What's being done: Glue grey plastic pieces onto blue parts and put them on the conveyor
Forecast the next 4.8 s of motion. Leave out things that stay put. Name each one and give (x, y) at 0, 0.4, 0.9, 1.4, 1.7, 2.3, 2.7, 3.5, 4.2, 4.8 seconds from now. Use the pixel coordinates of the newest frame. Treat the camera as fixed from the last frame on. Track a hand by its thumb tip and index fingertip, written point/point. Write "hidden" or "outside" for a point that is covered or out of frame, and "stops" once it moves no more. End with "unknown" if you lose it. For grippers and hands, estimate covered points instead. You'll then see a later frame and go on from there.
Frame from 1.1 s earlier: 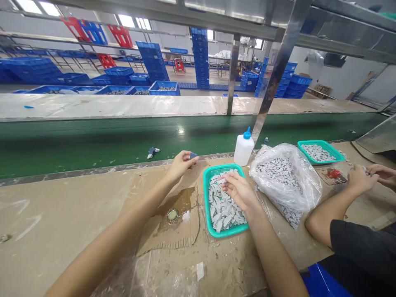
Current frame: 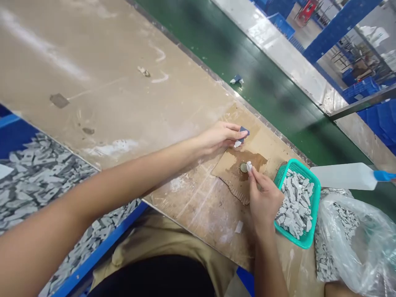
blue plastic part with grey tip: (243, 133) (242, 137) (245, 139) (245, 137) (245, 137) (246, 148) (252, 171) (250, 172) (234, 141) (233, 124)
small grey plastic piece: (249, 166) (245, 166) (247, 166) (244, 165) (250, 165) (263, 168) (265, 173) (260, 171) (245, 134) (258, 120)
left hand: (249, 135)/(246, 137) (250, 138)/(246, 140) (251, 144)/(248, 140) (252, 143)/(249, 139) (252, 142)/(247, 138) (252, 154)/(251, 149) (256, 182)/(258, 173) (260, 181)/(259, 178) (237, 147)/(244, 133) (255, 126)/(258, 118)
right hand: (252, 174)/(250, 167) (249, 173)/(247, 167) (251, 174)/(248, 167) (248, 174)/(243, 166) (253, 173)/(249, 166) (265, 176)/(265, 167) (270, 183)/(269, 172) (270, 187)/(266, 172) (331, 198)/(332, 186) (293, 189)/(288, 179)

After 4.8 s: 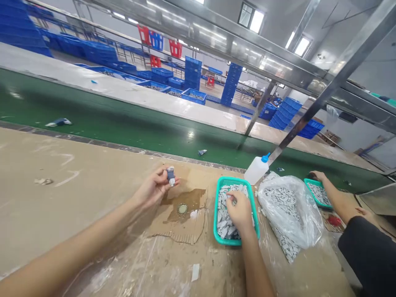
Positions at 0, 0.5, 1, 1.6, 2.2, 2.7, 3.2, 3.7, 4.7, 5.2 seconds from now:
blue plastic part with grey tip: (171, 176) (177, 145) (57, 128) stops
blue plastic part with grey tip: (202, 152) (202, 152) (193, 150) (161, 182) (140, 193) (140, 195) (145, 195) (146, 197) (156, 211) (158, 212)
small grey plastic piece: hidden hidden (227, 195) (212, 206) (190, 205) (183, 208) (180, 208) (179, 209) (182, 208) (177, 209)
left hand: (170, 175)/(171, 167) (177, 145)/(175, 140) (192, 151)/(191, 150) (165, 185)/(166, 172) (164, 190)/(168, 177) (165, 189)/(170, 178) (168, 189)/(173, 180) (170, 190)/(174, 186) (175, 217)/(179, 210) (179, 218)/(179, 213)
right hand: (231, 200)/(226, 194) (224, 208)/(219, 198) (227, 200)/(225, 193) (213, 205)/(211, 201) (188, 210)/(192, 201) (185, 211)/(185, 205) (185, 212)/(182, 206) (185, 212)/(181, 206) (188, 214)/(186, 206) (185, 214)/(176, 207)

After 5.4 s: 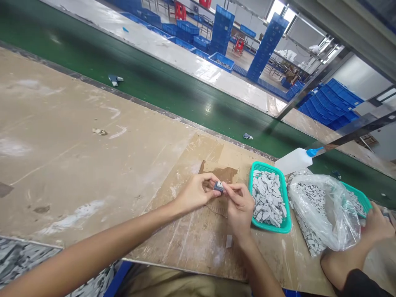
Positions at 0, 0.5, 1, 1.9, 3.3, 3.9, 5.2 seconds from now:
blue plastic part with grey tip: (218, 187) (222, 189) (211, 174) (214, 144) (118, 88) stops
blue plastic part with grey tip: (247, 136) (247, 136) (247, 136) (247, 136) (235, 147) (222, 166) (208, 162)
small grey plastic piece: (220, 184) (219, 185) (212, 167) (218, 140) hidden hidden hidden
small grey plastic piece: hidden hidden hidden hidden (273, 179) (259, 184) (220, 181)
left hand: (223, 193)/(220, 188) (224, 194)/(222, 184) (209, 175)/(212, 168) (223, 146)/(217, 138) (232, 152)/(226, 142) (224, 171)/(222, 155) (215, 163)/(214, 162)
right hand: (229, 193)/(221, 184) (231, 198)/(218, 185) (271, 184)/(275, 164) (257, 188)/(254, 184) (272, 179)/(269, 173) (261, 187)/(251, 177) (223, 187)/(222, 181)

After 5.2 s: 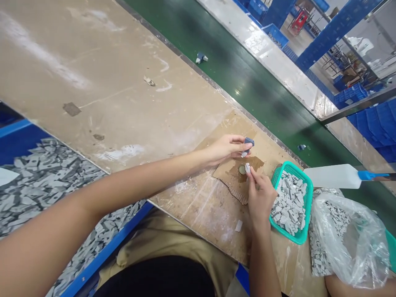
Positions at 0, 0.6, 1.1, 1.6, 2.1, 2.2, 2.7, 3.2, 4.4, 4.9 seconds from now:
blue plastic part with grey tip: (248, 144) (246, 147) (245, 147) (247, 136) (257, 161) (258, 165) (262, 175) (265, 175) (251, 113) (220, 79)
small grey plastic piece: (247, 167) (244, 168) (242, 169) (244, 166) (273, 174) (270, 174) (261, 173) (257, 171) (244, 106) hidden
left hand: (254, 147)/(250, 147) (253, 148)/(249, 149) (253, 150)/(248, 150) (253, 141)/(246, 140) (256, 168)/(250, 160) (256, 175)/(252, 167) (256, 183)/(252, 174) (261, 181)/(256, 175) (242, 112)/(245, 106) unknown
right hand: (250, 174)/(249, 168) (248, 176)/(244, 168) (248, 177)/(243, 169) (251, 176)/(246, 164) (273, 185)/(276, 174) (273, 186)/(276, 177) (263, 183)/(264, 174) (267, 184)/(263, 171) (301, 189)/(298, 178) (278, 188)/(280, 181)

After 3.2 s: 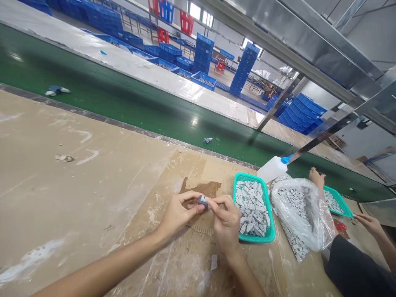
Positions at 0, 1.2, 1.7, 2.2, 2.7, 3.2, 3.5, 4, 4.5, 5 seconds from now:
blue plastic part with grey tip: (203, 202) (176, 154) (154, 131) (141, 118) stops
blue plastic part with grey tip: (208, 140) (208, 140) (208, 140) (202, 135) (198, 131) (197, 174) (191, 176) (197, 184) (192, 178) (188, 175)
small grey plastic piece: (204, 199) (177, 149) hidden hidden hidden hidden hidden hidden hidden hidden
small grey plastic piece: hidden hidden hidden hidden hidden hidden (244, 197) (240, 195) (210, 199) (203, 196)
left hand: (209, 207)/(206, 202) (177, 154)/(179, 148) unknown
right hand: (217, 205)/(204, 198) (252, 192)/(249, 183) (239, 200)/(239, 193) (239, 199)/(239, 194) (245, 196)/(241, 191) (249, 195)/(242, 189) (244, 199)/(241, 191) (243, 198)/(241, 188) (209, 201)/(212, 189) (208, 199)/(205, 193)

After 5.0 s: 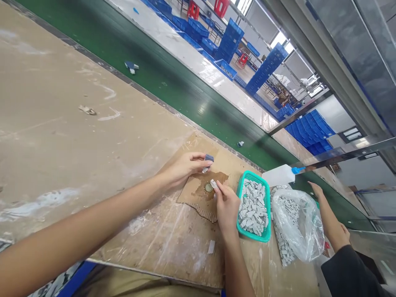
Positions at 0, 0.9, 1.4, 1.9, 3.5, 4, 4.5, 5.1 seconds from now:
blue plastic part with grey tip: (209, 160) (210, 162) (209, 170) (212, 186) (177, 105) (169, 97) (160, 89) (160, 89)
blue plastic part with grey tip: (241, 144) (241, 144) (241, 144) (241, 144) (241, 144) (233, 119) (244, 142) (217, 169)
small grey plastic piece: (213, 184) (213, 185) (222, 183) (221, 185) (195, 103) hidden hidden hidden
small grey plastic piece: hidden hidden hidden hidden hidden hidden (251, 189) (220, 186)
left hand: (215, 163)/(211, 162) (214, 164)/(210, 162) (215, 178)/(212, 173) (218, 192)/(220, 187) (193, 112)/(195, 109) (210, 116)/(205, 117) (223, 141)/(214, 139) (217, 172)/(210, 167)
right hand: (218, 188)/(215, 182) (215, 191)/(212, 184) (225, 189)/(222, 182) (225, 192)/(222, 184) (258, 196)/(251, 189) (253, 196)/(252, 185) (252, 190)/(251, 187) (223, 191)/(218, 184)

